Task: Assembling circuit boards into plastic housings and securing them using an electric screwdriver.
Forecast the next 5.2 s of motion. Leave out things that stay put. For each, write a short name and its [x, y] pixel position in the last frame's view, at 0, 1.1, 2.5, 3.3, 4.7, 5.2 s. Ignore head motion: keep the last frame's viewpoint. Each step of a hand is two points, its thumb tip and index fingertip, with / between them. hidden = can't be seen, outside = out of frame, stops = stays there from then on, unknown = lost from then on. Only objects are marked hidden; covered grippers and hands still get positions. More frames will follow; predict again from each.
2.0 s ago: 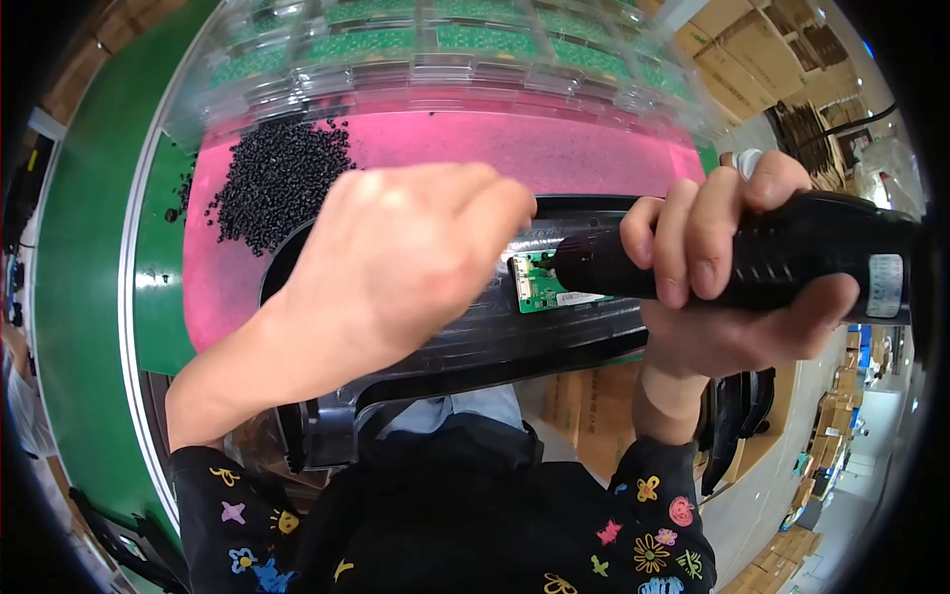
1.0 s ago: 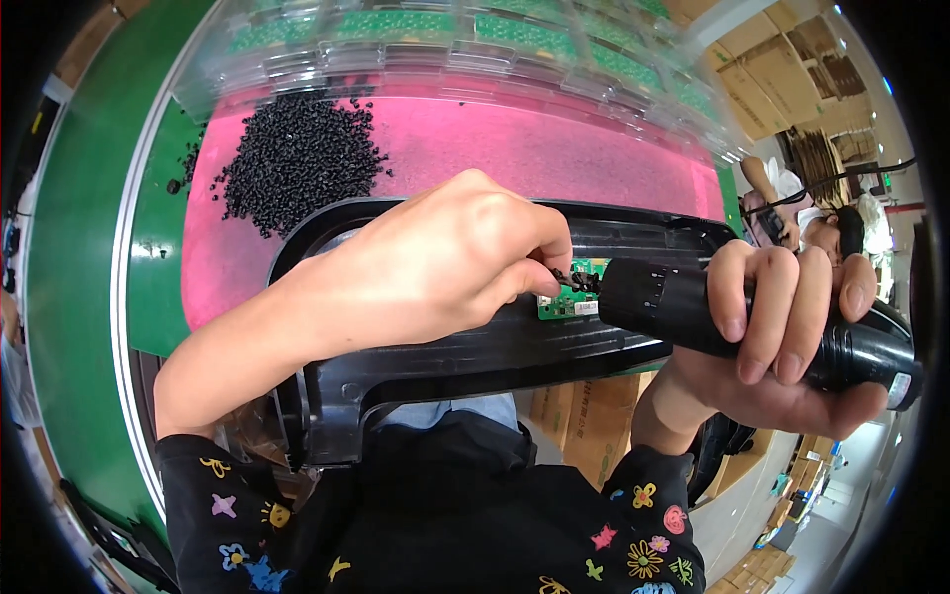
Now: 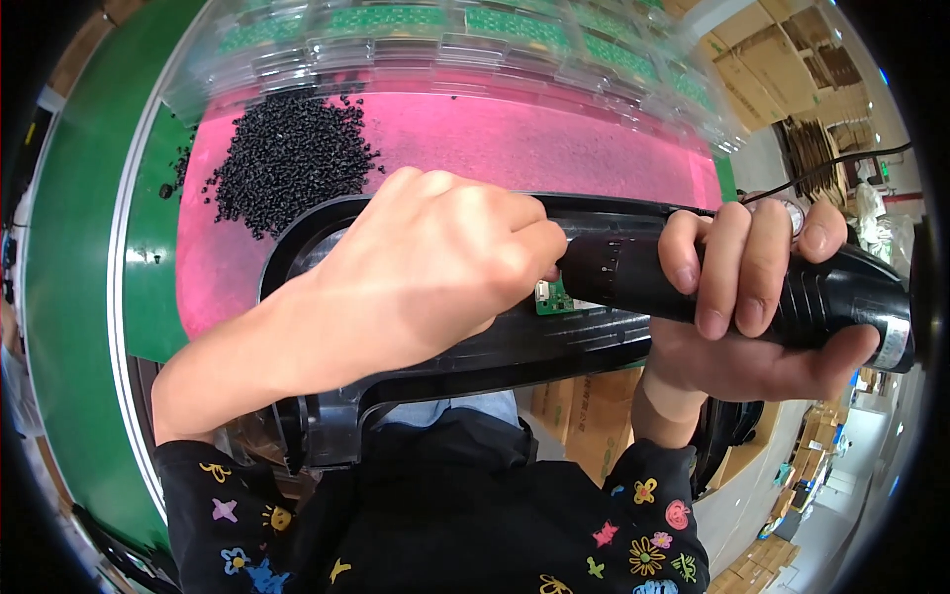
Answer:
black electric screwdriver: [735, 282] [741, 275] [730, 319] [765, 368] [721, 165] [711, 174]
black plastic housing: [512, 319] [512, 319] [512, 319] [512, 319] [527, 301] [256, 60]
left hand: [513, 264]/[522, 248] [510, 248]/[510, 228] [529, 269]/[529, 249] [542, 341]/[563, 296] [405, 218]/[403, 181] [45, 366]/[22, 330]
right hand: [878, 367]/[832, 240] [840, 361]/[777, 229] [749, 439]/[679, 265] [842, 495]/[862, 375] [781, 191]/[751, 172] [798, 360]/[815, 357]

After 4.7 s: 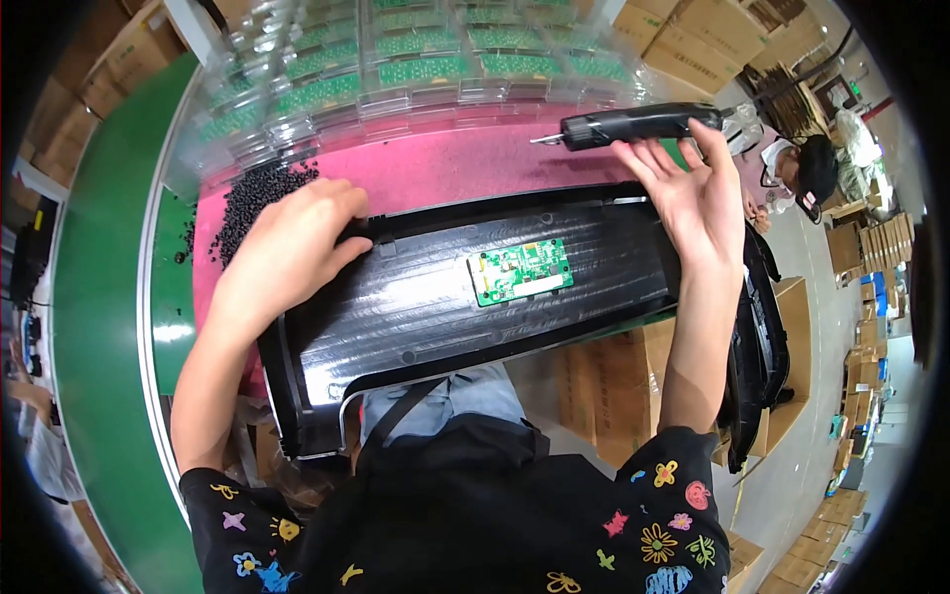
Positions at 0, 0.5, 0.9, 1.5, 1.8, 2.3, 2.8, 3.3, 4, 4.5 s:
black plastic housing: [468, 290] [223, 150] [94, 384] [114, 480] stops
black plastic housing: hidden [743, 319] [743, 355] [719, 271] [545, 267] [539, 302] [527, 282] [524, 277] [502, 278] [495, 276]
green circuit board: hidden hidden hidden hidden hidden hidden hidden hidden outside [563, 196]
left hand: [359, 243]/[351, 215] [91, 374]/[73, 345] [100, 456]/[105, 446] [147, 395]/[127, 361] [355, 423]/[363, 416] [381, 457]/[379, 457] [380, 454]/[377, 450] [339, 353]/[347, 352] [332, 340]/[302, 326] [490, 250]/[498, 153]
right hand: [691, 122]/[670, 120] [802, 298]/[820, 288] [727, 354]/[735, 356] [719, 357]/[725, 343] [579, 355]/[558, 341] [568, 370]/[542, 340] [555, 355]/[555, 344] [440, 20]/outside outside [618, 237]/[622, 147]

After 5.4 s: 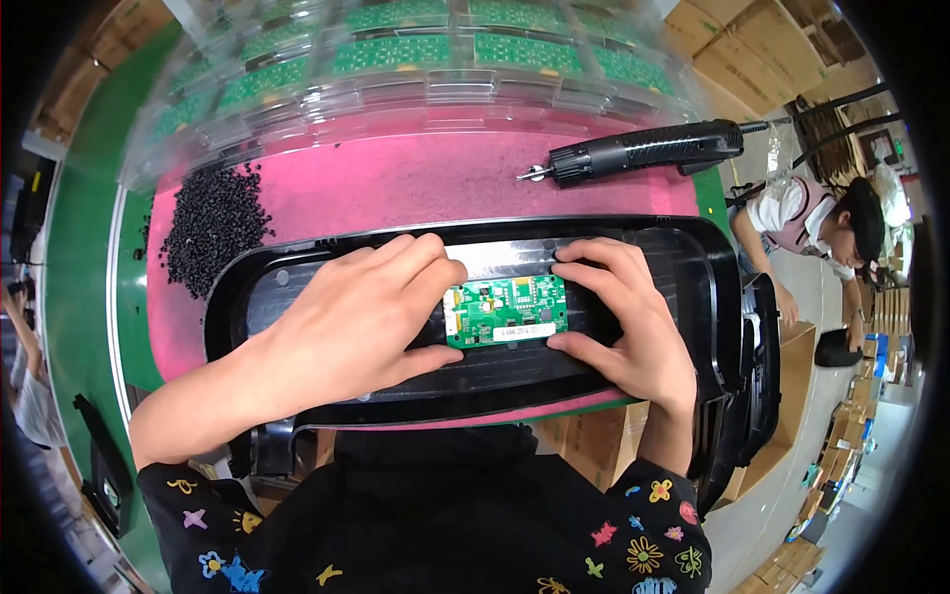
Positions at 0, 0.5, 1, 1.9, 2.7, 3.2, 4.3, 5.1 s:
black electric screwdriver: [643, 151] [643, 151] [623, 81] [742, 458] [750, 290] [731, 249] [705, 385] [645, 289]
left hand: [437, 349]/[456, 279] [221, 242]/[236, 192] [231, 221]/[232, 206] [484, 375]/[492, 348] [395, 321]/[461, 309] [396, 328]/[459, 307] [434, 304]/[465, 266] [426, 283]/[438, 249]
right hand: [562, 340]/[565, 272] [715, 201]/[747, 133] [630, 64]/[621, 41] unknown

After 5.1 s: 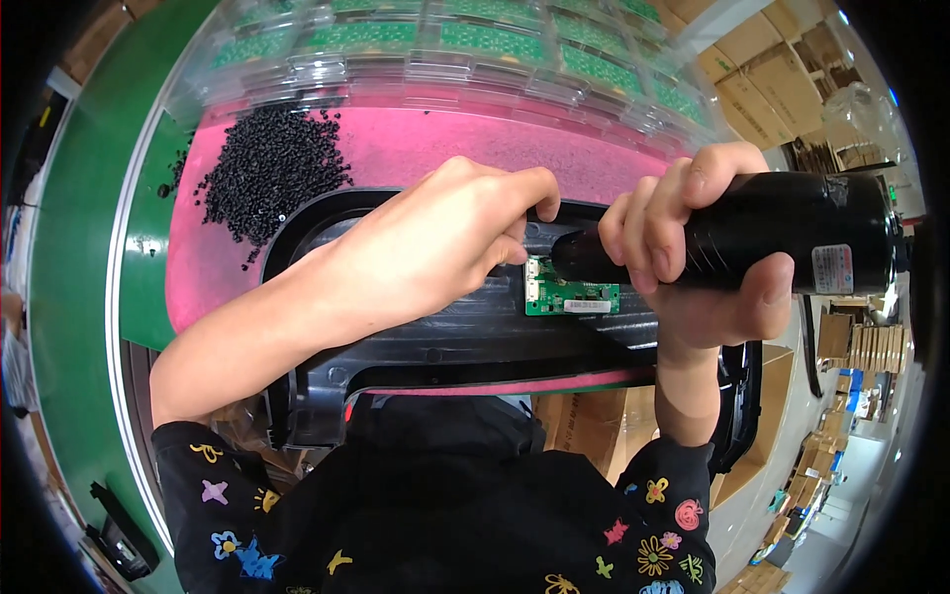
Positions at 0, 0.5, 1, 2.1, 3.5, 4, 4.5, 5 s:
black electric screwdriver: [727, 238] [705, 190] [759, 303] [712, 315] [771, 313] [767, 307] [759, 279] [688, 185]
black plastic housing: [505, 304] [505, 304] [505, 304] [505, 304] [505, 304] [505, 304] [505, 304] [519, 285]
left hand: [521, 240]/[537, 212] [517, 239]/[533, 206] [555, 277]/[579, 237] [531, 225]/[536, 198] [558, 332]/[549, 211] [543, 268]/[531, 211] [256, 234]/[228, 248] [312, 387]/[306, 392]
right hand: [814, 275]/[693, 170] [721, 224]/[620, 156] [895, 390]/[864, 271] [752, 436]/[665, 274] [828, 369]/[783, 275] [826, 342]/[767, 259] [819, 289]/[756, 235] [830, 273]/[842, 204]

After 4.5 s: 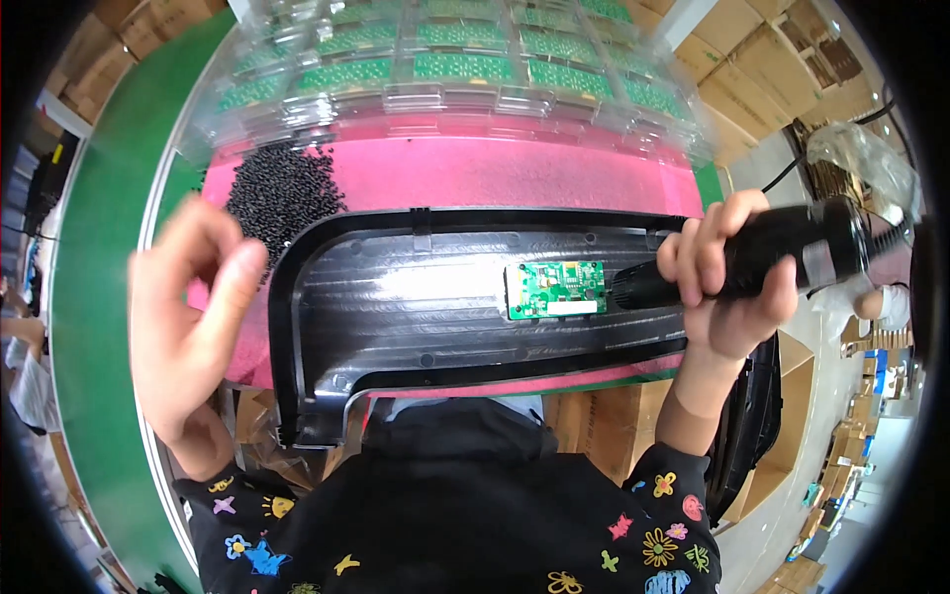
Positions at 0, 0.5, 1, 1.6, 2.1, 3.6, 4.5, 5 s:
black electric screwdriver: [738, 257] [665, 179] stops
black plastic housing: [497, 300] [512, 295] [526, 321] [98, 115] hidden [83, 419] stops
black plastic housing: hidden hidden hidden [798, 388] [736, 402] [521, 303] stops
green circuit board: [555, 290] [555, 290] [569, 319] [66, 176] hidden [77, 415] stops
green circuit board: hidden hidden hidden hidden hidden hidden [647, 201] [574, 306]
left hand: [257, 257]/[234, 270] [319, 399]/[316, 407] [347, 470]/[374, 411] [128, 456]/[118, 400] [79, 401]/[80, 384] [446, 235]/[437, 212] [534, 289]/[557, 149] [520, 333]/[533, 268]
right hand: [800, 256]/[728, 213] [813, 238]/[821, 165] [831, 432]/[868, 416] [878, 359]/[905, 366] [725, 396]/[740, 397] [543, 10]/outside [697, 252]/[697, 103] [620, 340]/[624, 272]

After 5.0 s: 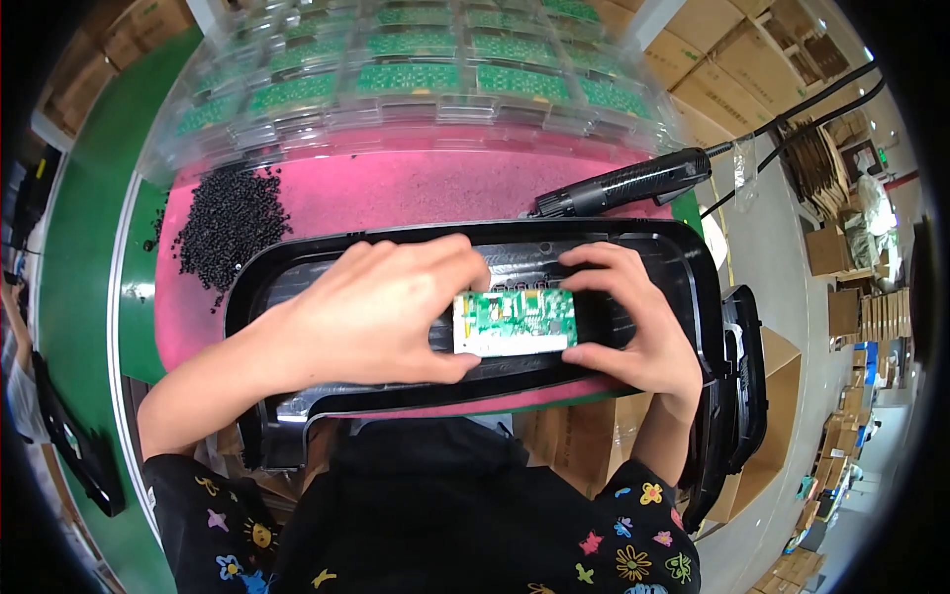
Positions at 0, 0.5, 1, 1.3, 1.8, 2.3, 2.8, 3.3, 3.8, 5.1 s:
black electric screwdriver: [623, 184] [623, 184] [623, 184] [623, 184] [615, 148] [655, 156] [694, 288] [687, 320] [696, 305] [674, 224]
green circuit board: [515, 322] [507, 304] stops
left hand: [459, 350]/[470, 284] [459, 339]/[471, 277] [460, 339]/[471, 277] [359, 217]/[354, 194] [257, 225]/[263, 200] [365, 206]/[372, 185] [489, 291]/[486, 281] [472, 303]/[477, 279] [456, 300]/[457, 279] [412, 306]/[464, 295]
right hand: [570, 355]/[572, 284] [562, 334]/[559, 270] [564, 334]/[560, 270] [613, 289]/[633, 235] [666, 111]/[698, 96] [766, 113]/[694, 60] [846, 303]/[804, 233] [835, 411]/[821, 314] [826, 428]/[813, 307] [741, 221]/[658, 174]

